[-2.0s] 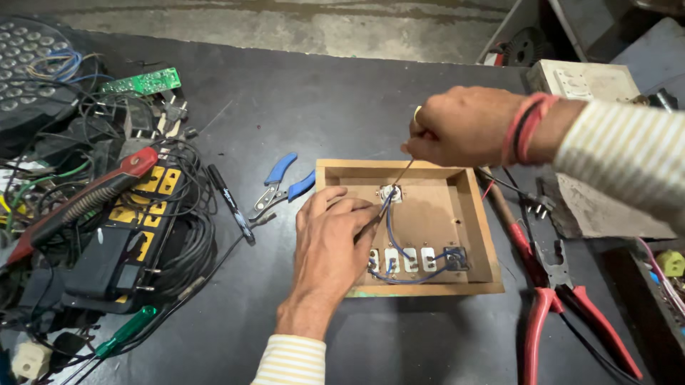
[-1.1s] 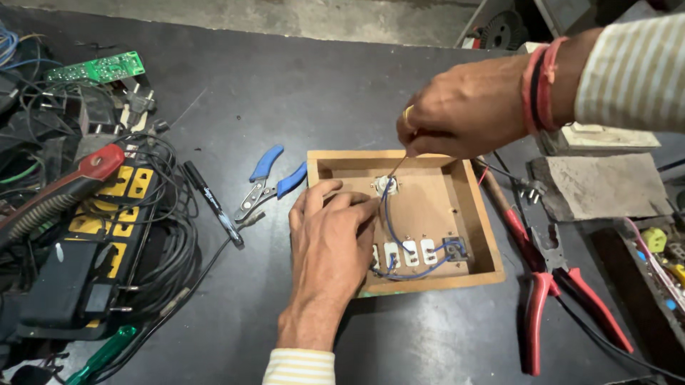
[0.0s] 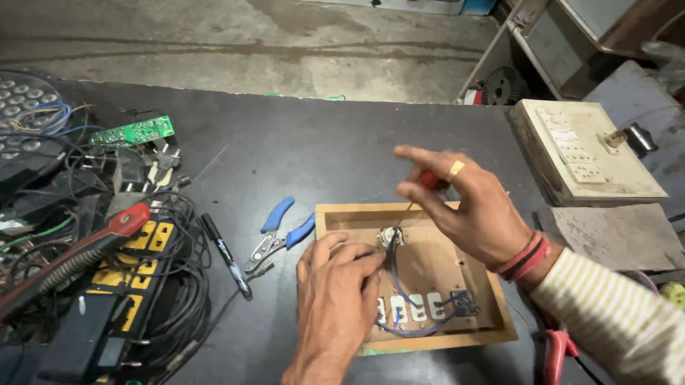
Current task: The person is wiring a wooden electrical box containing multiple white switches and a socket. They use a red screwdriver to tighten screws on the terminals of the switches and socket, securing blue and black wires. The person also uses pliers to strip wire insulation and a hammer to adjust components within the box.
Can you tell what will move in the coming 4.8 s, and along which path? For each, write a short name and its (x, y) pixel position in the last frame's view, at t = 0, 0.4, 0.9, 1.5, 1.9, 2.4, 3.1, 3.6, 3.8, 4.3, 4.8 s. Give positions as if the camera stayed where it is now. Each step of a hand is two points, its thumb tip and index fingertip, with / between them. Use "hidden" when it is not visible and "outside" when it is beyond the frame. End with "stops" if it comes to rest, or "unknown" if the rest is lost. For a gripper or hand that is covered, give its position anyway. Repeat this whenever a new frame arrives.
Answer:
red-handled screwdriver: (422, 188) (429, 185) (426, 200) (472, 189) (483, 256) (518, 276) stops
short blue wire: (387, 257) (389, 255) (391, 256) (397, 264) (402, 269) (410, 277) (419, 287) (428, 298) (429, 296) (435, 306) (442, 319)
left hand: (375, 272)/(381, 254) (380, 270)/(382, 254) (384, 268)/(384, 254) (386, 269)/(386, 255) (389, 277)/(391, 255) (403, 288)/(396, 266) (358, 283)/(378, 257) (370, 275)/(380, 260) (367, 275)/(379, 262) (380, 275)/(379, 264) (378, 275)/(378, 261)
right hand: (406, 197)/(401, 151) (419, 189)/(412, 137) (430, 191)/(418, 157) (497, 184)/(494, 162) (486, 292)/(490, 284) (406, 275)/(390, 248) (420, 262)/(411, 244) (410, 253)/(405, 245) (412, 251)/(416, 245) (399, 357)/(391, 359) (427, 310)/(413, 297)

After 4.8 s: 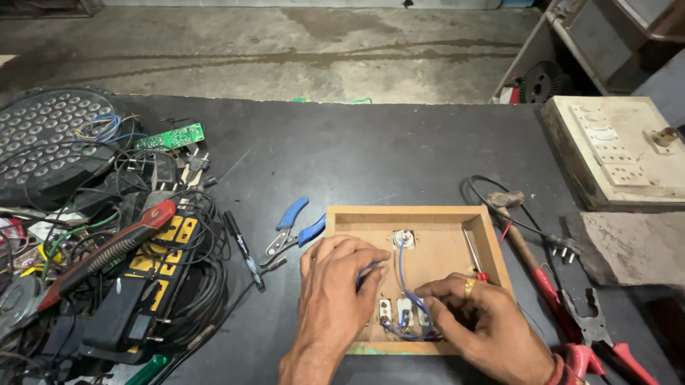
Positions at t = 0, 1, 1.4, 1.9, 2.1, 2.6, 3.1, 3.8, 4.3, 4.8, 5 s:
red-handled screwdriver: (477, 266) (477, 266) (477, 266) (477, 266) (477, 266) (477, 266) (477, 266) (484, 261) (475, 238) (452, 277) (446, 274)
short blue wire: (422, 306) (440, 307) (440, 307) (440, 307) (440, 307) (440, 307) (440, 307) (440, 307) (440, 307) (425, 289) (416, 284)
left hand: (383, 271)/(383, 257) (406, 282)/(388, 249) (365, 250)/(358, 234) (366, 297)/(367, 290) (363, 321)/(365, 303) (383, 303)/(366, 281) (409, 295)/(411, 267) (398, 287)/(408, 269) (395, 294)/(390, 280) (373, 330)/(379, 313) (372, 338)/(379, 314)
right hand: (434, 308)/(421, 295) (450, 270)/(448, 263) (447, 303)/(429, 288) (450, 280)/(445, 277) (475, 292)/(481, 286) (489, 301)/(501, 291) (473, 281)/(496, 278) (466, 260)/(487, 259) (487, 253)/(474, 242) (424, 274)/(421, 280) (418, 266)/(420, 275)

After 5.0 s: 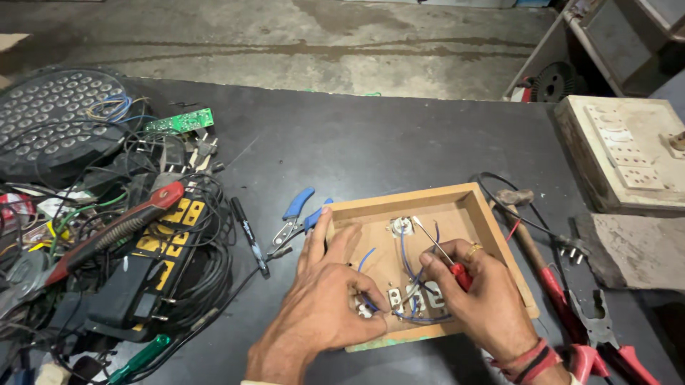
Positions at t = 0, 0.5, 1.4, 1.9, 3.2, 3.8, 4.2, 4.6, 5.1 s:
red-handled screwdriver: (453, 265) (462, 230) (477, 256) (432, 306) (475, 286) (461, 300) (462, 298) (466, 300) (433, 327)
short blue wire: (422, 274) (427, 271) (427, 271) (435, 245) hidden hidden hidden hidden (407, 286)
left hand: (374, 327)/(382, 304) (365, 318)/(379, 290) (386, 325)/(394, 302) (381, 320)/(389, 300) (377, 326)/(383, 306) (384, 328)/(389, 312) (388, 333)/(391, 316) (373, 326)/(383, 304) (366, 298)/(376, 271)
right hand: (423, 259)/(425, 269) (473, 248)/(460, 233) (457, 255)/(460, 232) (424, 317)/(416, 304) (437, 286)/(431, 262) (425, 292)/(421, 275) (421, 287)/(423, 273) (426, 287)/(425, 274) (398, 326)/(391, 317)

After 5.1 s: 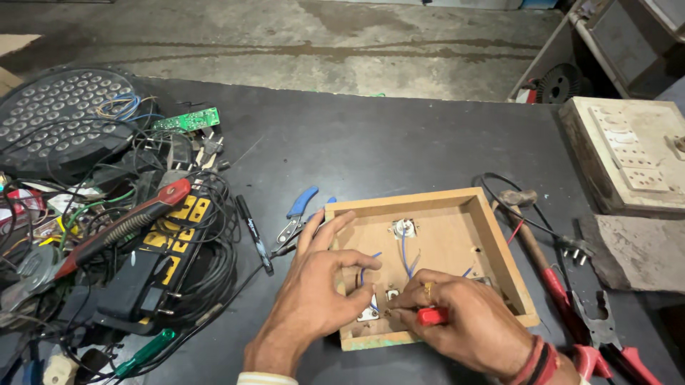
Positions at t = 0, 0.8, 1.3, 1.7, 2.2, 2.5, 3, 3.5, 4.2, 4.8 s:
red-handled screwdriver: (433, 315) (458, 298) (442, 316) (426, 317) (442, 310) (432, 309) (436, 303) (476, 272) (449, 311) (442, 317)
left hand: (368, 293)/(377, 266) (357, 288)/(377, 263) (361, 287)/(379, 263) (376, 293)/(382, 274) (379, 328)/(385, 300) (382, 328)/(386, 300) (379, 329)/(384, 302) (375, 329)/(383, 304) (379, 328)/(385, 303) (385, 337)/(388, 312)
right hand: (399, 320)/(392, 312) (431, 310)/(428, 309) (427, 326)/(420, 313) (415, 326)/(422, 318) (433, 317)/(415, 306) (416, 317)/(412, 302) (419, 314)/(410, 312) (451, 282)/(442, 292) (431, 325)/(427, 304) (417, 335)/(409, 330)

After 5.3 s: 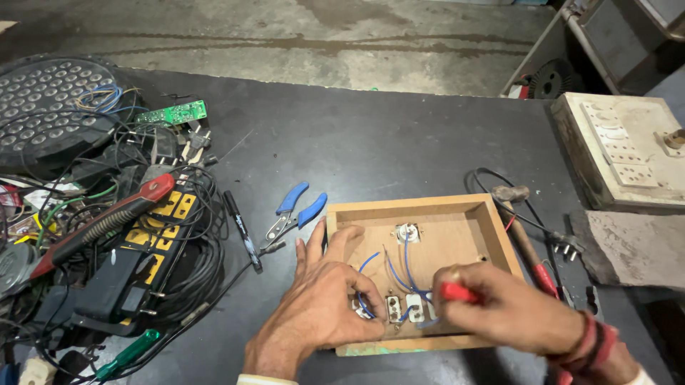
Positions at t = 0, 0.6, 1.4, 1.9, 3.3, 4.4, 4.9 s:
red-handled screwdriver: (458, 292) (451, 312) (442, 307) (453, 301) (539, 257) (441, 287) (653, 235)
wooden switch box: (423, 272) (419, 270) (419, 266) (413, 261) (412, 257) stops
short blue wire: (411, 290) (411, 290) (411, 290) (411, 290) (411, 290) (413, 269) (575, 184)
left hand: (375, 332)/(378, 311) (375, 328)/(383, 308) (372, 322)/(380, 304) (367, 312)/(368, 293) (375, 291)/(369, 254) (396, 272)/(390, 266) (390, 242)/(373, 231)
right hand: (447, 313)/(450, 321) (422, 360)/(432, 322) (405, 350)/(427, 323) (417, 331)/(423, 318) (493, 258)/(499, 249) (431, 293)/(420, 275) (599, 230)/(596, 236)

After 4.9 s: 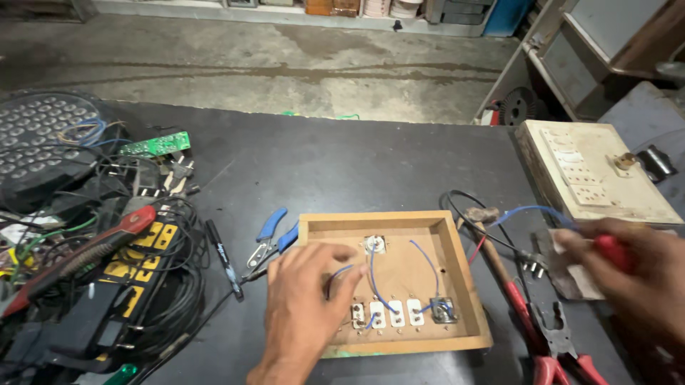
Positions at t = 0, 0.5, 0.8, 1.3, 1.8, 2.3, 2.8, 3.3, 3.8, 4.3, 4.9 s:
red-handled screwdriver: (610, 251) (560, 275) (499, 283) (446, 234) (417, 246) (416, 250) (411, 250) (410, 250) (405, 249) (404, 252) (399, 250)
wooden switch box: (387, 281) (386, 281) (389, 292) (387, 308) (387, 308) (384, 317) stops
left hand: (364, 269)/(348, 259) (368, 296)/(372, 274) (365, 308)/(368, 302) (381, 318)/(375, 269) (379, 298)/(373, 289) (383, 312)/(372, 308) (387, 313)/(376, 290) (381, 303)/(375, 282) (379, 303)/(377, 279) (382, 296)/(377, 290) (381, 298)/(376, 290)
right hand: (562, 247)/(561, 253) (516, 281)/(546, 301) (468, 298)/(481, 289) (468, 233)/(473, 212) (424, 248)/(441, 223) (412, 252)/(440, 230) (399, 251)/(427, 227) (398, 253)/(425, 230) (396, 251)/(417, 231) (409, 248)/(413, 219) (406, 248)/(407, 216)

